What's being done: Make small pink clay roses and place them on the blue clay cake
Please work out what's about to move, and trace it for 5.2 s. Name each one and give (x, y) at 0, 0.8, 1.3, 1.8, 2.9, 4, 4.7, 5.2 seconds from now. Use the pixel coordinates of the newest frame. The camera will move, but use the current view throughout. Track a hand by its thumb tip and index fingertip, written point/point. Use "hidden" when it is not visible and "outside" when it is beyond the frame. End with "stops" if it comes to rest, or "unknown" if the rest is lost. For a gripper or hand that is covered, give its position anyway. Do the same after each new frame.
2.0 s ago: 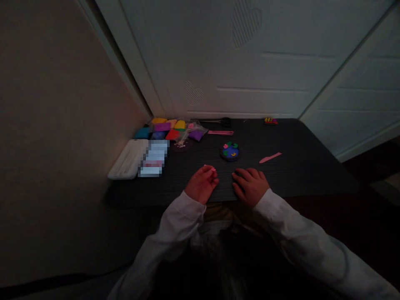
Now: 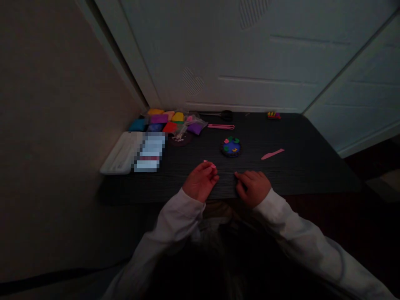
small pink clay rose: (214, 167) (213, 167) (214, 166) (215, 169) (226, 184) (231, 190) stops
tiny pink clay petal: (236, 173) (237, 174) (234, 172) (236, 173) (238, 180) (235, 185) (236, 186) hidden
left hand: (212, 169)/(210, 164) (212, 169)/(210, 164) (212, 169)/(211, 164) (213, 171)/(212, 168) (225, 187)/(225, 183) (231, 192)/(228, 186) stops
right hand: (239, 183)/(235, 174) (244, 174)/(240, 173) (238, 175)/(233, 173) (238, 175)/(237, 174) (240, 185)/(240, 182) (236, 189)/(239, 189) stops

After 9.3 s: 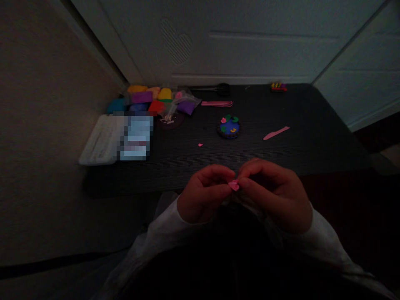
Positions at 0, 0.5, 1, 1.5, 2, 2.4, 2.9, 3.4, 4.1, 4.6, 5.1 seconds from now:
left hand: (233, 190)/(232, 175) (233, 189)/(232, 181) (231, 185)/(229, 178) (232, 185)/(231, 178) (233, 186)/(231, 179) (234, 190)/(232, 181) (234, 193)/(237, 185) (236, 194)/(238, 187) (234, 195)/(236, 186) (235, 194)/(238, 186) (232, 184)/(229, 178)
right hand: (239, 183)/(239, 185) (240, 184)/(239, 186) (244, 182)/(239, 180) (241, 186)/(237, 182) (242, 190)/(238, 182) (245, 186)/(241, 182) (248, 188)/(241, 181) (245, 188)/(242, 185) (247, 190)/(240, 185) (249, 189)/(243, 185) (242, 187)/(237, 182)

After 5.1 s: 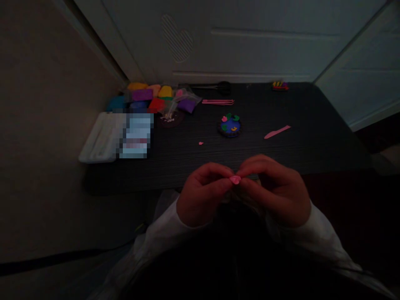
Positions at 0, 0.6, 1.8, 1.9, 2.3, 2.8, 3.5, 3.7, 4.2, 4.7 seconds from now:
small pink clay rose: (236, 179) (237, 181) (237, 182) (236, 184) (239, 185) (240, 192) (236, 193) (237, 190) (238, 187) (219, 172)
left hand: (232, 182)/(230, 175) (234, 182)/(232, 177) (233, 183)/(233, 179) (234, 183)/(234, 181) (235, 186)/(236, 184) (236, 200)/(241, 191) (235, 195)/(241, 198) (235, 193)/(240, 194) (235, 190)/(239, 187) (219, 176)/(219, 172)
right hand: (243, 185)/(238, 179) (242, 187)/(239, 181) (238, 190)/(240, 173) (237, 191)/(239, 174) (240, 194)/(240, 181) (239, 201)/(243, 187) (240, 208)/(240, 191) (240, 202)/(239, 188) (239, 198)/(239, 185) (239, 178)/(238, 167)

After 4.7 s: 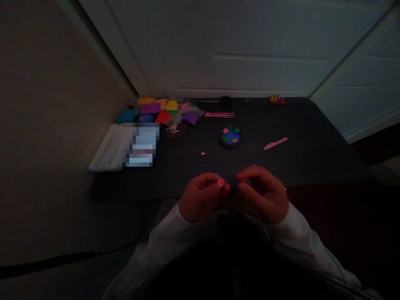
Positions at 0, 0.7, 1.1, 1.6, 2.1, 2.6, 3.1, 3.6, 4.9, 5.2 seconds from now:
small pink clay rose: (221, 183) (197, 175) (205, 176) (222, 159) (221, 161) (224, 161) (221, 161) hidden (217, 157) (214, 157)
small pink clay lump: (203, 154) (201, 153) (229, 162) (229, 163) (227, 164) (228, 164) (225, 166) (227, 166) (237, 167) (237, 167)
left hand: (221, 187)/(221, 183) (199, 178)/(197, 174) (208, 179)/(206, 177) (220, 162)/(219, 158) stops
right hand: (240, 189)/(238, 179) (202, 155)/(201, 156) (232, 166)/(229, 163) (231, 166)/(228, 165) (228, 170)/(226, 167) (228, 169)/(225, 167) (225, 167)/(224, 165) (225, 168)/(223, 166) (235, 166)/(237, 162) (235, 164)/(235, 164)

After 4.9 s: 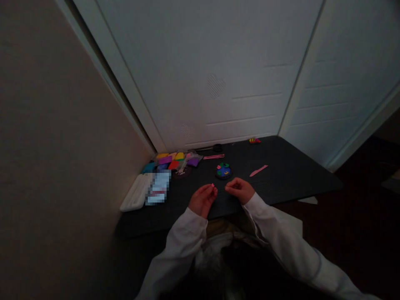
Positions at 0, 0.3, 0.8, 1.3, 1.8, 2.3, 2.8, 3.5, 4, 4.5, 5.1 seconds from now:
right hand: (226, 189)/(228, 187) (226, 188)/(227, 189) (230, 182)/(226, 183) (227, 186)/(226, 188) (230, 192)/(229, 193) (230, 203)/(226, 191) (230, 203)/(226, 191) (229, 203)/(226, 192) (232, 197)/(228, 189) (233, 198)/(227, 191) (231, 200)/(228, 192)

